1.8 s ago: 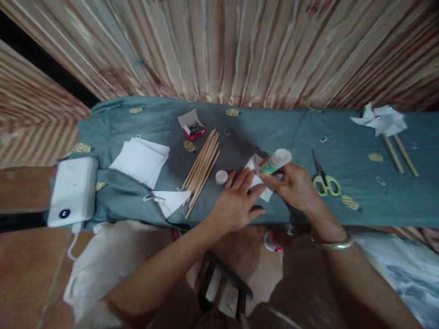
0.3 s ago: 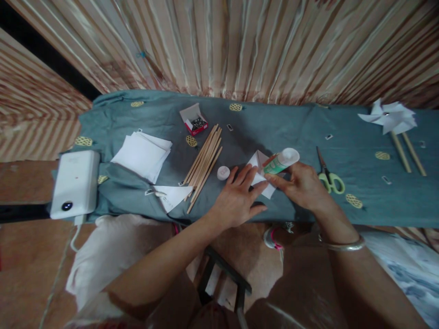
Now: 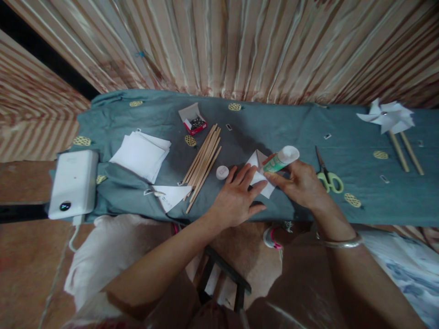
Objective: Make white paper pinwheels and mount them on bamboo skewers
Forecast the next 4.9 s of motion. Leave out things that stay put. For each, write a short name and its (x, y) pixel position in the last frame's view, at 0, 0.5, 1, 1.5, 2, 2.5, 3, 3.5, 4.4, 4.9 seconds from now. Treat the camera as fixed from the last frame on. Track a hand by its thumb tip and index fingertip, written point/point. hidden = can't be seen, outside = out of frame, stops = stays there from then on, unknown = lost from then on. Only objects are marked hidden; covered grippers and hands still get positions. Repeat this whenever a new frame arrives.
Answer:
green and white glue stick: (281, 160) (278, 157) (278, 160) (283, 159) (278, 155) (281, 159) (325, 150) (323, 148) (290, 153) (303, 152)
white glue stick cap: (222, 173) (222, 173) (222, 173) (222, 173) (222, 173) (222, 173) (222, 173) (223, 173) (252, 169) hidden
left hand: (264, 207)/(265, 182) (264, 208)/(265, 183) (264, 207)/(266, 182) (264, 208)/(265, 184) (264, 208)/(265, 183) (264, 208)/(266, 183) (264, 208)/(270, 182) (226, 176)/(223, 164) (237, 167)/(243, 167) (240, 175)/(256, 161)
right hand: (264, 170)/(267, 167) (263, 169)/(264, 163) (261, 172)/(263, 168) (265, 172)/(267, 166) (263, 169)/(265, 165) (262, 175)/(264, 170) (313, 150)/(312, 149) (324, 142)/(318, 145) (290, 154)/(284, 150) (306, 150)/(299, 147)

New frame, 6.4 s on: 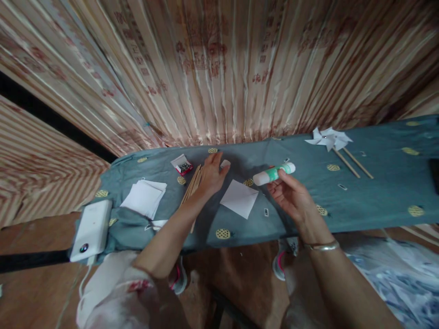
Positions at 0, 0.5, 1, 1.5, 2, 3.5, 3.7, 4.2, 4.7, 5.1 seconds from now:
green and white glue stick: (274, 174) (267, 177) (237, 200) (236, 202) (235, 205) (217, 193) (218, 194) (216, 190) stops
white glue stick cap: (225, 164) (225, 189) (209, 205) (208, 207) (212, 210) (205, 202) stops
left hand: (227, 166)/(225, 154) (230, 194)/(227, 180) (215, 212)/(211, 200) (215, 213)/(212, 201) (217, 216)/(216, 205) (236, 213)/(239, 210) (236, 213)/(238, 209) (217, 195)/(215, 184) (235, 211)/(238, 209) (240, 213)/(240, 211)
right hand: (279, 171)/(279, 171) (274, 176)/(275, 175) (244, 201)/(244, 195) (241, 203)/(243, 196) (240, 205)/(242, 198) (256, 211)/(246, 202) stops

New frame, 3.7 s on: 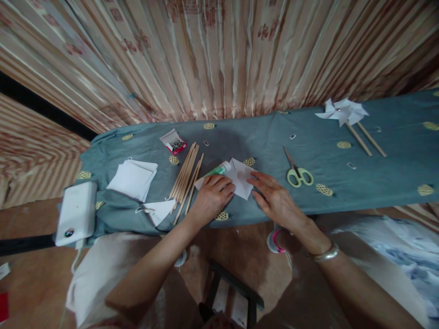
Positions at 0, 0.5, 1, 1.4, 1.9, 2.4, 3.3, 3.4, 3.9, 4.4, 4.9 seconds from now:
white paper square with diagonal cuts: (241, 178) (238, 178) (241, 176) (239, 177) (246, 193) stops
left hand: (233, 193)/(236, 190) (212, 175)/(210, 163) (233, 192)/(236, 190) (238, 194)/(238, 191) (243, 212)/(247, 211) (241, 211)/(248, 203) (242, 210)/(249, 207) stops
right hand: (254, 192)/(246, 182) (253, 192)/(246, 182) (254, 191)/(247, 182) (253, 192)/(247, 181) (251, 209)/(249, 207) (249, 203)/(248, 206) (249, 203)/(249, 206) (250, 203)/(249, 206) (249, 204)/(249, 206) (249, 202)/(245, 201) (253, 205)/(243, 203)

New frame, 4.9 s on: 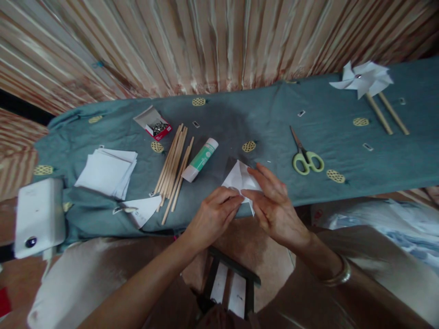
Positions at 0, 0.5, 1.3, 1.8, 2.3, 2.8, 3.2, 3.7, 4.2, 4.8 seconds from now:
left hand: (240, 206)/(247, 202) (237, 204)/(245, 202) (220, 194)/(229, 187) (235, 211)/(236, 195) (233, 206)/(239, 204) (233, 209)/(239, 206) (235, 212)/(241, 207) stops
right hand: (253, 199)/(242, 196) (255, 198)/(239, 195) (259, 193)/(249, 184) (257, 195)/(248, 187) (261, 203)/(246, 195) (248, 203)/(244, 206) (243, 197)/(240, 201) (243, 197)/(241, 196) (242, 198)/(237, 194) (244, 206)/(232, 196)

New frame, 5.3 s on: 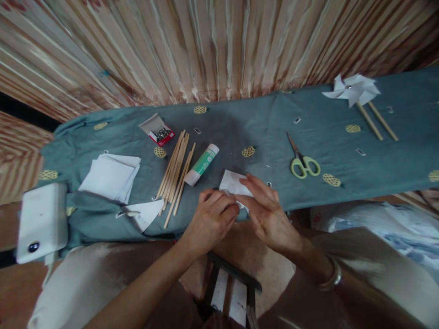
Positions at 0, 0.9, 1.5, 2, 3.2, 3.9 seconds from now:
left hand: (238, 211)/(240, 210) (236, 209)/(239, 207) (234, 217)/(239, 213) (236, 218)/(242, 212) (239, 219)/(243, 214) (240, 220)/(244, 215)
right hand: (250, 206)/(233, 197) (260, 201)/(248, 193) (256, 207)/(255, 208) (246, 199)/(245, 202) (244, 198)/(243, 198) (244, 198)/(241, 199)

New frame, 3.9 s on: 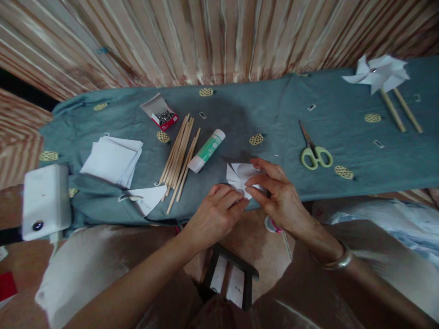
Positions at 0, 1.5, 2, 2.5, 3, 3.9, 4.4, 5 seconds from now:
left hand: (244, 209)/(248, 204) (236, 200)/(243, 197) (246, 208)/(245, 197) (243, 204)/(244, 200) (240, 202)/(242, 200) (243, 208)/(243, 207) stops
right hand: (250, 187)/(246, 188) (269, 185)/(254, 173) (266, 185)/(255, 179) (265, 189)/(257, 183) (267, 199)/(258, 192) (253, 190)/(250, 192) (251, 188)/(249, 190) (250, 187)/(248, 189)

